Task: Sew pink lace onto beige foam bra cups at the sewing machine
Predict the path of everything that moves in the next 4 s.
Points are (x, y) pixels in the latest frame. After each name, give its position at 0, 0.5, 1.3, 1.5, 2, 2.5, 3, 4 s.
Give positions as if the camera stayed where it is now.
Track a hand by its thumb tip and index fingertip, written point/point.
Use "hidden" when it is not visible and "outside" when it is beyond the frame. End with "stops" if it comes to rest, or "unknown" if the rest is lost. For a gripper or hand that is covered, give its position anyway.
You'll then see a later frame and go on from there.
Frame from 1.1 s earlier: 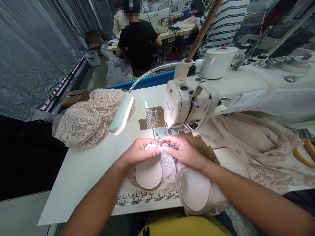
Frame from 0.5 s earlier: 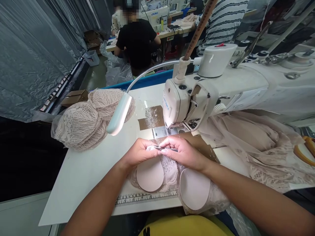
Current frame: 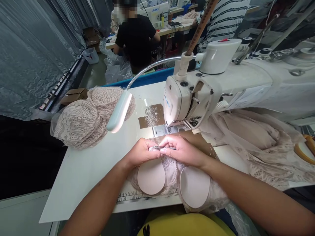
left hand: (164, 154)/(156, 157) (156, 139)/(158, 150) (163, 150)/(160, 151) (162, 149)/(162, 150) (163, 149)/(160, 153) (164, 155)/(152, 159) (165, 156)/(159, 158) (162, 153)/(151, 156)
right hand: (162, 150)/(162, 149) (162, 151)/(161, 149) (163, 148)/(161, 147) (166, 146)/(161, 141) (165, 149)/(163, 147) stops

